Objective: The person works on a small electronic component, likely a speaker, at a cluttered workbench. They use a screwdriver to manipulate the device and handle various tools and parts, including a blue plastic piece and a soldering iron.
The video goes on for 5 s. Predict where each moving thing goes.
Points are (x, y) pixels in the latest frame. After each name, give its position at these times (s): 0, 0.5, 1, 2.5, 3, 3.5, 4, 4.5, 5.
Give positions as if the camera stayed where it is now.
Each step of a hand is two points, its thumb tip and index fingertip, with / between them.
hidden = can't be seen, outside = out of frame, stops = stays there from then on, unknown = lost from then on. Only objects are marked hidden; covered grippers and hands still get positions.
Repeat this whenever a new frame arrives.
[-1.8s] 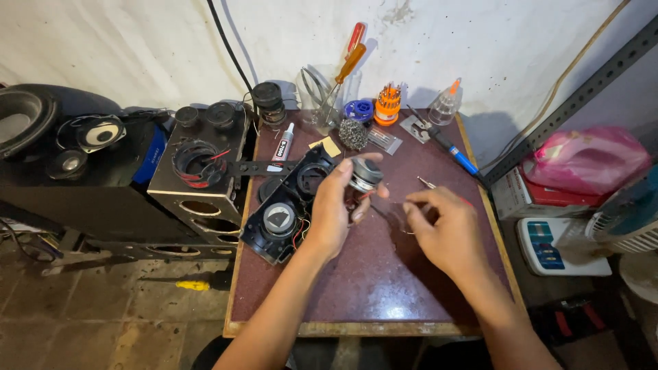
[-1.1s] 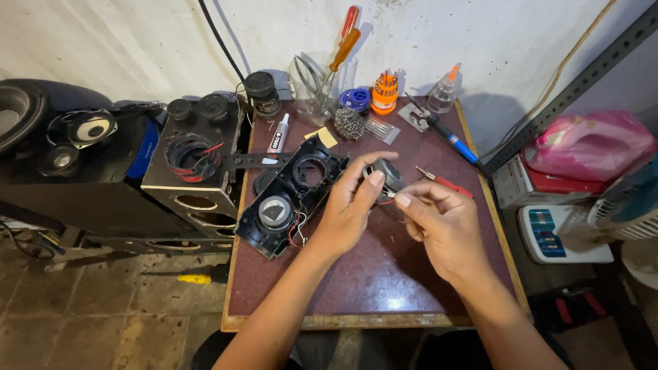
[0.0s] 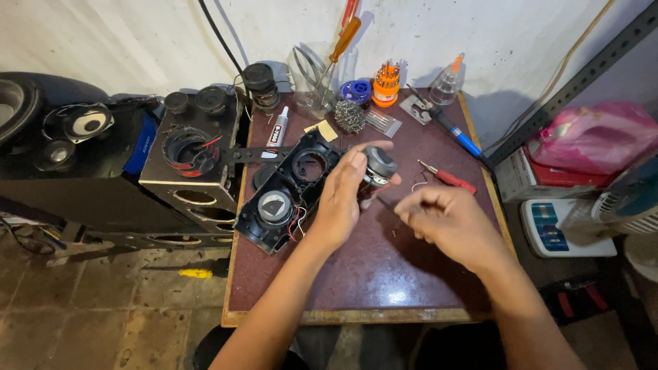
small speaker driver with loose wires: (377, 166) (388, 170) (386, 178) (389, 179) (394, 180) (415, 184) (417, 182) stops
left hand: (362, 156)/(389, 143) (381, 163)/(401, 140) (363, 168)/(401, 154) (375, 175)/(407, 160) (368, 169)/(388, 167) (386, 172)/(403, 166) (395, 178)/(397, 172) (384, 171)/(391, 157) (401, 181)/(403, 170)
right hand: (405, 216)/(396, 209) (398, 194)/(402, 183) (387, 206)/(392, 200) (390, 202)/(398, 200) (397, 201)/(424, 153) (399, 207)/(420, 161) (402, 202)/(422, 157) stops

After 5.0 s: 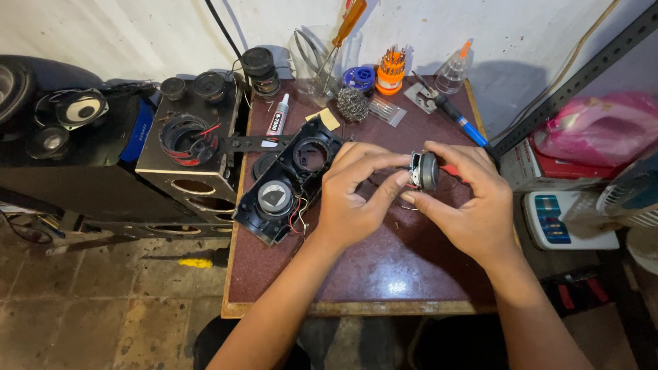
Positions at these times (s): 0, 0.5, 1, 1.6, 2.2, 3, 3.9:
small speaker driver with loose wires: (424, 171) (426, 170) (430, 168) (415, 173) (411, 178) (406, 171) (405, 174)
left hand: (406, 172)/(408, 160) (401, 169)/(406, 162) (402, 169)/(406, 162) (396, 162)/(404, 154) (394, 182)/(402, 176) (389, 178)/(393, 170) (402, 188)/(393, 168)
right hand: (407, 192)/(428, 147) (407, 190)/(431, 145) (413, 183)/(436, 143) (405, 195)/(411, 151) (412, 197)/(401, 160) (412, 184)/(404, 154) (399, 205)/(404, 160)

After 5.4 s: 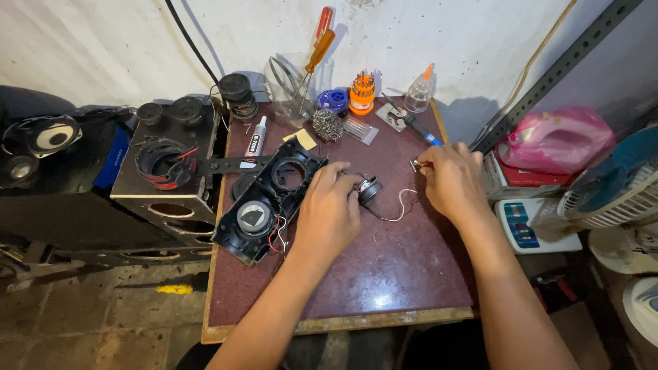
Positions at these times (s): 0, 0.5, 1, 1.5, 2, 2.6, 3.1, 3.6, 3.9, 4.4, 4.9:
small red precision screwdriver: (424, 164) (424, 167) (425, 164) (411, 176) (397, 182) (386, 188) (382, 186) (382, 183) (399, 124) (368, 53) (366, 75)
left hand: (351, 195)/(358, 184) (352, 195)/(357, 182) (355, 195)/(361, 174) (364, 189)/(364, 169) (362, 174)/(366, 176) (366, 176)/(371, 176) (368, 178)/(374, 173) (359, 171)/(361, 172) (352, 169)/(356, 169) (352, 173)/(355, 175) (327, 162)/(340, 174)
right hand: (423, 173)/(423, 164) (413, 173)/(421, 167) (406, 161)/(411, 159) (391, 176)/(392, 171) (383, 184)/(375, 177) (377, 191)/(371, 183) (373, 193)/(369, 189) (374, 188)/(371, 178) (397, 111)/(400, 93) (373, 36)/(378, 33) (364, 59)/(372, 63)

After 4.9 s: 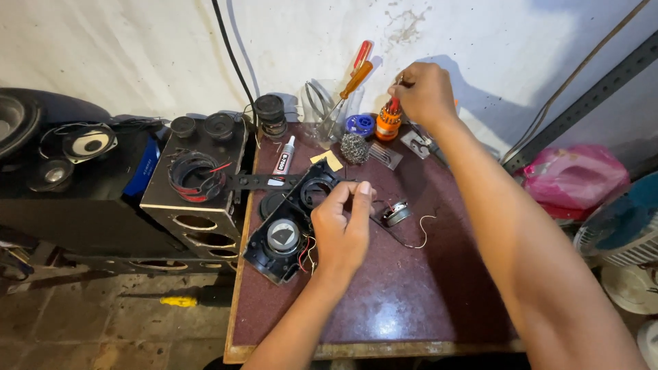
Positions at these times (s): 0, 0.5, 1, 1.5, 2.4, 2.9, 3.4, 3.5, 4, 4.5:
blue plastic solder spool: (361, 123) (361, 123) (361, 123) (361, 123) (361, 123) (361, 123) (354, 124) (355, 123) (382, 117) (406, 199)
left hand: (365, 186)/(374, 198) (367, 187)/(376, 197) (369, 188)/(380, 197) (370, 187)/(381, 197) (377, 193)/(382, 201) (380, 194)/(372, 219) (374, 192)/(370, 216) (374, 191)/(371, 217) (363, 188)/(363, 174) (399, 206)/(398, 186)
right hand: (392, 88)/(401, 92) (401, 69)/(404, 75) (458, 163)/(467, 155) (454, 182)/(461, 175) (455, 178)/(468, 174) (374, 138)/(375, 133) (372, 128)/(372, 132) (375, 129)/(377, 134) (392, 115)/(388, 113) (424, 201)/(417, 189)

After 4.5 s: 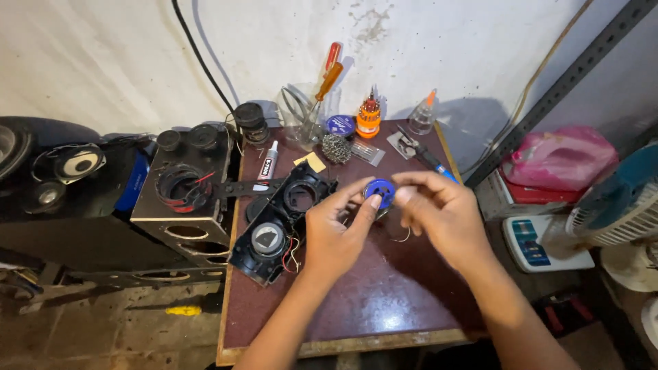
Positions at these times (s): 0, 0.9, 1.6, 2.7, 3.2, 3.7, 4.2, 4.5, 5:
blue plastic solder spool: (379, 193) (392, 202) (398, 214) (364, 256) stops
left hand: (375, 200)/(373, 181) (390, 212)/(385, 183) (386, 208)/(395, 202) (392, 227)/(393, 186) (388, 216)/(392, 221) (389, 218)/(392, 223) (378, 242)/(375, 244) stops
right hand: (400, 194)/(393, 183) (402, 202)/(396, 185) (404, 210)/(396, 197) (396, 227)/(388, 219) (406, 204)/(399, 203) (401, 209)/(396, 207) (383, 173)/(380, 163) (320, 129)/(338, 104) (317, 140)/(326, 119)

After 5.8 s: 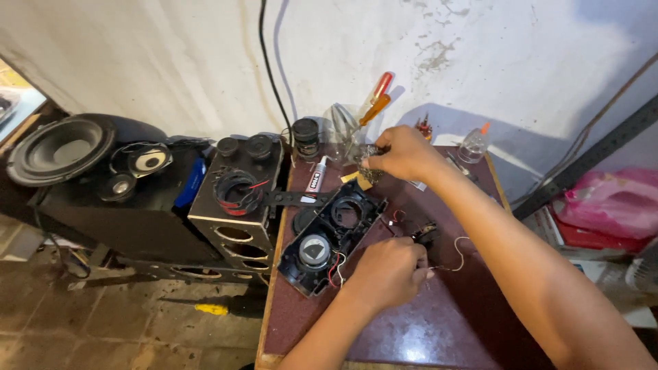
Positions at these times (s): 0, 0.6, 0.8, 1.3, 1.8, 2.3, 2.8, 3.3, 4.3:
steel wool ball: (374, 159) (346, 114) (339, 112) (339, 131) stops
round black flux jar: (387, 154) (387, 154) (387, 154) (387, 154) (378, 157) (413, 194) (405, 207) (413, 225) (384, 204)
jar lid with purple label: (389, 147) (389, 147) (389, 147) (389, 147) (377, 152) (414, 185) (413, 202) (419, 221) (451, 182)
left hand: (429, 274)/(417, 271) (425, 272)/(414, 267) (427, 275)/(416, 268) (423, 274)/(421, 266) (426, 275)/(420, 263) (392, 202)/(381, 181) (374, 208)/(401, 211) (388, 198)/(409, 220) (351, 190)/(401, 182)
right hand: (363, 163)/(378, 146) (339, 119)/(355, 96) (337, 118)/(351, 108) (392, 156)/(402, 153) (370, 168)/(391, 149) (400, 193)/(414, 172) (398, 212)/(413, 190) (416, 249)/(398, 194) (441, 208)/(444, 160)

